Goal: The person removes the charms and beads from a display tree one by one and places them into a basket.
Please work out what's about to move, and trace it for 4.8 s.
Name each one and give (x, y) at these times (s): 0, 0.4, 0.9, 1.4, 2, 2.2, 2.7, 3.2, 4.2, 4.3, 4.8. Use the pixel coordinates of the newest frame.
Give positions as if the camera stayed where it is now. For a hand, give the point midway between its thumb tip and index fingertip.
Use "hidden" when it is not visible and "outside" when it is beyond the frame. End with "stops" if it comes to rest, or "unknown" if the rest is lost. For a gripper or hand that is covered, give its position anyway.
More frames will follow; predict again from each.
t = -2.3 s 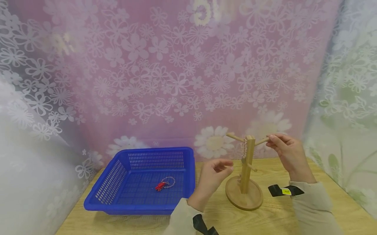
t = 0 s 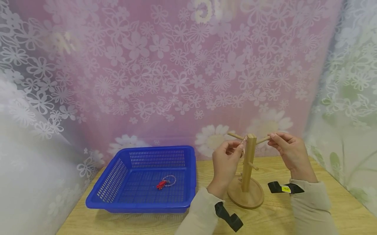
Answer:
pink bead bracelet: (244, 144) (241, 144) (236, 141) (230, 139) (222, 135) (220, 136) (210, 141) (197, 147) (177, 156) (176, 157) (165, 163)
left hand: (246, 144) (242, 141) (237, 137) (232, 133) (224, 129) (221, 130) (212, 135) (200, 140) (180, 150) (178, 151) (167, 156)

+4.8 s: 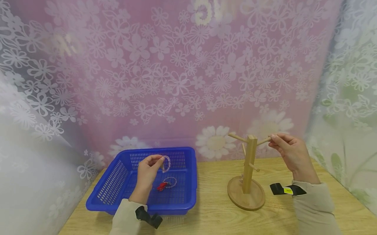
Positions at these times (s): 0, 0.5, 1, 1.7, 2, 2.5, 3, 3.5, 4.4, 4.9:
pink bead bracelet: (166, 164) (163, 166) (162, 170) (160, 173) (162, 180) stops
left hand: (168, 157) (165, 159) (165, 164) (163, 167) (162, 166) (167, 163) (172, 163) (177, 164) (196, 177) (201, 179)
right hand: (274, 136) (274, 137) (273, 137) (274, 137) (274, 137) (271, 138) (260, 155) (256, 167) (259, 170) (265, 164)

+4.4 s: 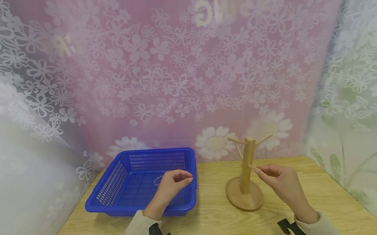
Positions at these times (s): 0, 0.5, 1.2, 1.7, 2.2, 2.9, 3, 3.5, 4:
left hand: (196, 177) (201, 180) (220, 181) (237, 187) (238, 181) (242, 182) (243, 183) (245, 185) (245, 186)
right hand: (259, 171) (265, 165) (268, 157) (268, 152) stops

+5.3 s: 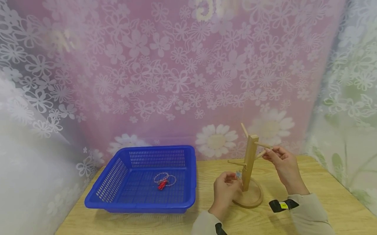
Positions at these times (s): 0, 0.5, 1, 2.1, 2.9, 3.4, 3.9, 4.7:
blue and white figurine keychain: (238, 176) (240, 173) (236, 174) (227, 173) (219, 169) (212, 167) (197, 164) (171, 165)
left hand: (244, 178) (244, 175) (241, 176) (232, 175) (225, 171) (216, 168) (201, 166) (175, 167)

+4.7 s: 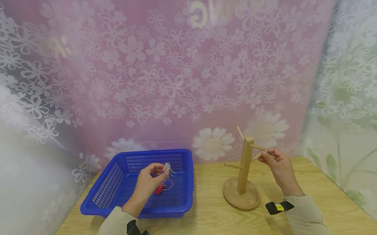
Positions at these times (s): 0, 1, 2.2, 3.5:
blue and white figurine keychain: (168, 168) (153, 166) (156, 172) (152, 186)
left hand: (172, 170) (157, 168) (159, 170) (156, 166)

